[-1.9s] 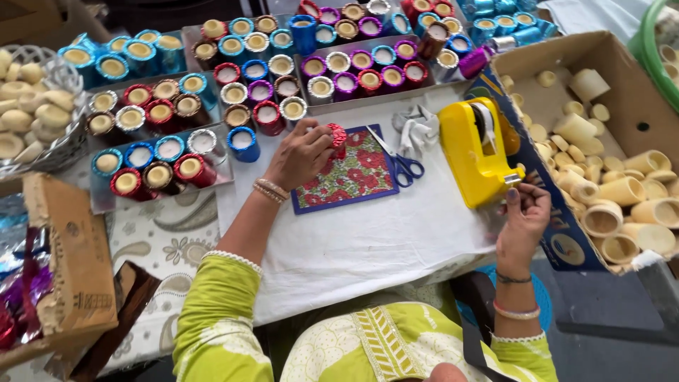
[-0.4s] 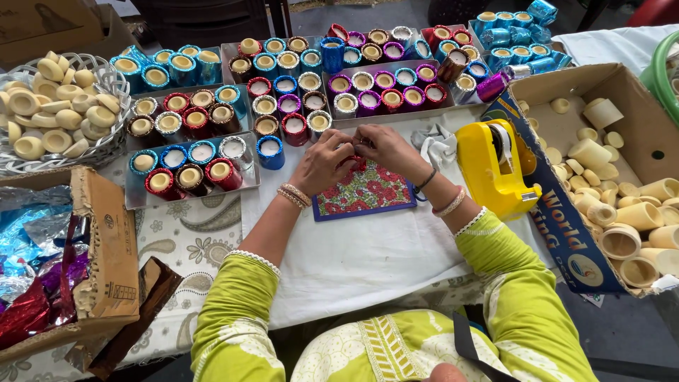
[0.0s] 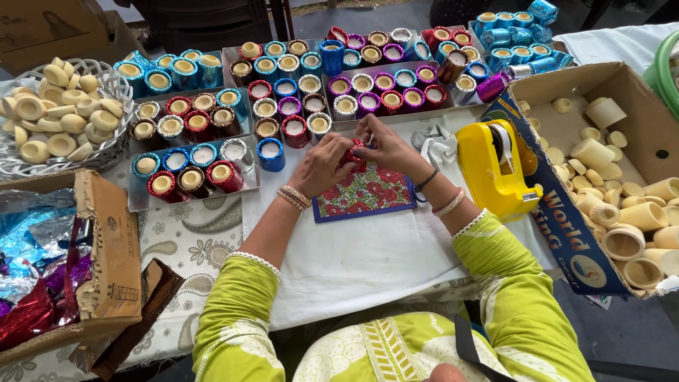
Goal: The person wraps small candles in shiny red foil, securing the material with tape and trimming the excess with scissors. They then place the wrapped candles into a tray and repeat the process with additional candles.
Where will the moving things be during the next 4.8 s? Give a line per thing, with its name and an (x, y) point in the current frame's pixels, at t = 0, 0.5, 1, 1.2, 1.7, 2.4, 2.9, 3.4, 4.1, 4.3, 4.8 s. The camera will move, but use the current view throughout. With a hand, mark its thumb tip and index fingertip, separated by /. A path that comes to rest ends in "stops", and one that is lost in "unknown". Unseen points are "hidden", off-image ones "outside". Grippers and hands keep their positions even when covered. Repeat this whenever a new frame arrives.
red foil-wrapped candle: (356, 155) (358, 153) (359, 154) (359, 153) (353, 143) (361, 143) stops
left hand: (355, 164)/(351, 146) (356, 163)/(352, 153) (357, 168)/(356, 152) (356, 165)/(355, 156) (350, 146)/(338, 124) (359, 161)/(352, 131) (357, 157)/(363, 135) (360, 154)/(360, 127) (361, 157)/(361, 125) (360, 158)/(360, 125) (365, 162)/(359, 122)
right hand: (356, 153)/(360, 132) (361, 144)/(361, 136) (372, 135)/(366, 134) (369, 140)/(364, 136) (383, 118)/(375, 123) (367, 161)/(359, 120) (375, 160)/(368, 144) (372, 162)/(381, 145) (382, 124)/(376, 117) (373, 129)/(375, 114) (373, 144)/(374, 127)

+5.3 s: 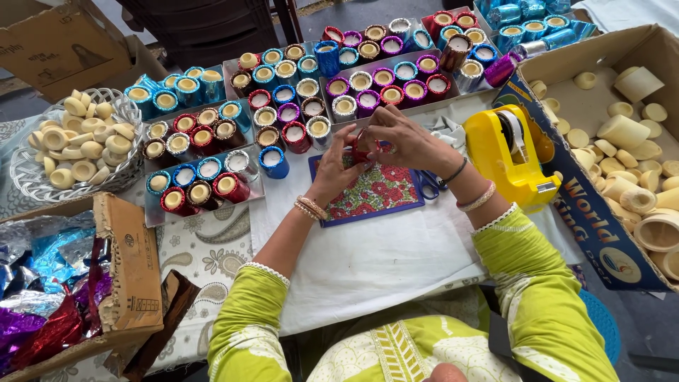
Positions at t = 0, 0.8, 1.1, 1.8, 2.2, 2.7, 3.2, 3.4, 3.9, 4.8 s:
left hand: (367, 166)/(357, 126) (366, 160)/(365, 139) (363, 158)/(363, 139) (365, 148)/(362, 134) (361, 148)/(361, 138) (364, 153)/(353, 124) (364, 149)/(360, 127) (362, 144)/(362, 134) (361, 147)/(356, 135) (367, 152)/(370, 136)
right hand: (371, 160)/(373, 146) (374, 169)/(363, 144) (377, 163)/(366, 140) (367, 151)/(365, 133) (368, 146)/(367, 135) (378, 140)/(364, 128) (369, 139)/(369, 122) (376, 158)/(365, 125) (365, 148)/(366, 134) (376, 129)/(377, 123)

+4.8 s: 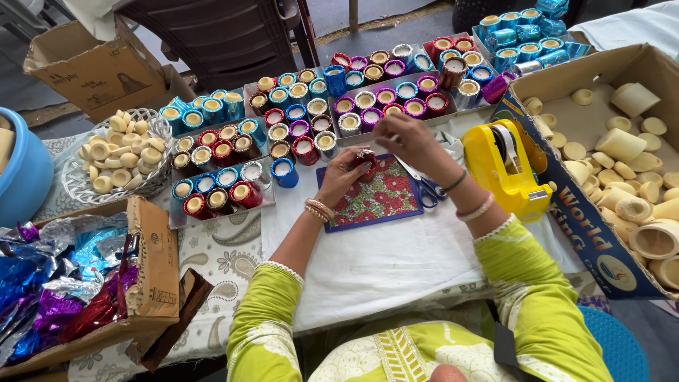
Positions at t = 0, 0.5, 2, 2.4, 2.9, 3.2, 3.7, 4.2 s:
blue-handled scissors: (421, 184) (416, 183) (392, 170) (392, 169) (391, 169) (392, 168) (417, 154) (436, 186)
left hand: (368, 167)/(371, 152) (368, 167)/(372, 154) (370, 169)/(376, 159) (370, 168)/(375, 160) (374, 169)/(377, 161) (374, 170)/(376, 162) (376, 169)/(378, 161) (379, 183)/(370, 140)
right hand: (375, 145)/(375, 139) (430, 201)/(424, 181) (414, 185)/(395, 160) (415, 182)/(395, 161) (414, 181)/(395, 161) (413, 172)/(396, 159) (417, 179)/(432, 152) (435, 209)/(440, 174)

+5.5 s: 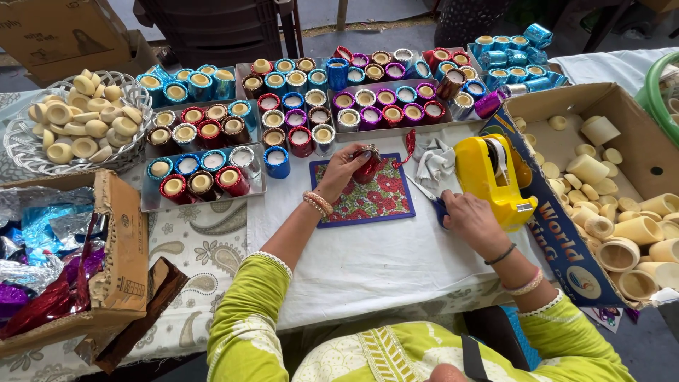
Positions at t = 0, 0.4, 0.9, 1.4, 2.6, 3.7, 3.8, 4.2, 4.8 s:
blue-handled scissors: (433, 199) (441, 201) (411, 163) (405, 160) (407, 157) (443, 202) stops
strip of red foil: (411, 143) (411, 143) (411, 143) (411, 143) (411, 143) (411, 143) (408, 147) (403, 128) (369, 151)
left hand: (367, 155)/(372, 151) (368, 155)/(372, 149) (370, 155)/(375, 150) (373, 158)/(378, 154) (373, 158)/(380, 155) (343, 168)/(328, 178) (341, 166)/(329, 179) (351, 159)/(351, 171) (360, 160)/(363, 170)
right hand: (445, 219)/(448, 202) (448, 219)/(449, 200) (420, 188)/(421, 162) (415, 182)/(409, 153) (420, 171)/(412, 150) (425, 158)/(420, 151) (420, 152)/(408, 139) (402, 132)/(402, 127) (367, 163)/(368, 158)

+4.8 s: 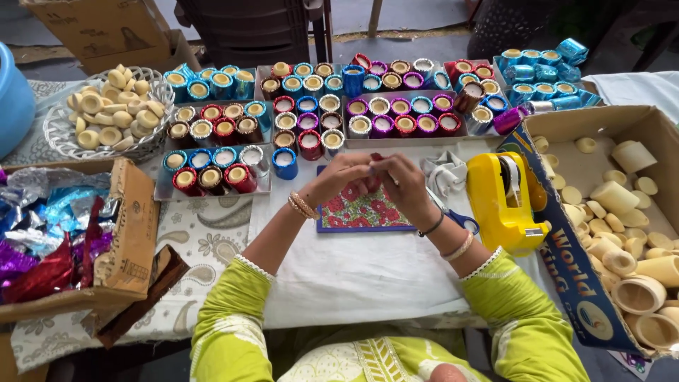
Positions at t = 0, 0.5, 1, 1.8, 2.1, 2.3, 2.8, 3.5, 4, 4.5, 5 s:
red foil-wrapped candle: (370, 178) (370, 178) (370, 178) (370, 178) (370, 178) (370, 178) (370, 178) (381, 176) stops
left hand: (368, 168)/(371, 177) (368, 176)/(371, 165) (282, 193)/(282, 191) (119, 244)/(99, 255) (108, 245)/(92, 260) (105, 247)/(91, 255) (192, 215)/(195, 205) (376, 177)/(385, 162) (373, 171)/(378, 165) (380, 172)/(381, 164) (384, 172)/(381, 164)
right hand: (375, 171)/(376, 166) (374, 169)/(375, 166) (355, 191)/(342, 183) (404, 147)/(397, 148) (403, 146)/(396, 148) (404, 146)/(396, 148) (396, 160)/(392, 150) (389, 181)/(390, 163) (390, 172)/(391, 162) (386, 172)/(387, 161) (391, 161)/(392, 153)

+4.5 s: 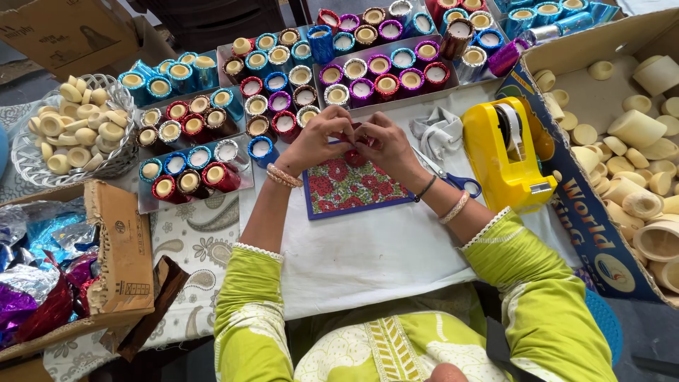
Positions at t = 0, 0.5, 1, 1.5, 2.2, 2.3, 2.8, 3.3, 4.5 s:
left hand: (351, 148)/(349, 139) (355, 147)/(350, 139) (354, 148)/(348, 140) (352, 147)/(352, 137) (341, 159)/(348, 151) (339, 157)/(351, 152) (342, 157)/(346, 148) (343, 161)/(348, 153) (347, 160)/(351, 154)
right hand: (357, 146)/(355, 134) (360, 133)/(360, 125) (356, 166)/(362, 155) (356, 163)/(354, 154) (362, 161)/(357, 154) (362, 160)/(357, 153) (359, 162)/(355, 152) (369, 150)/(371, 134) (363, 143)/(362, 135)

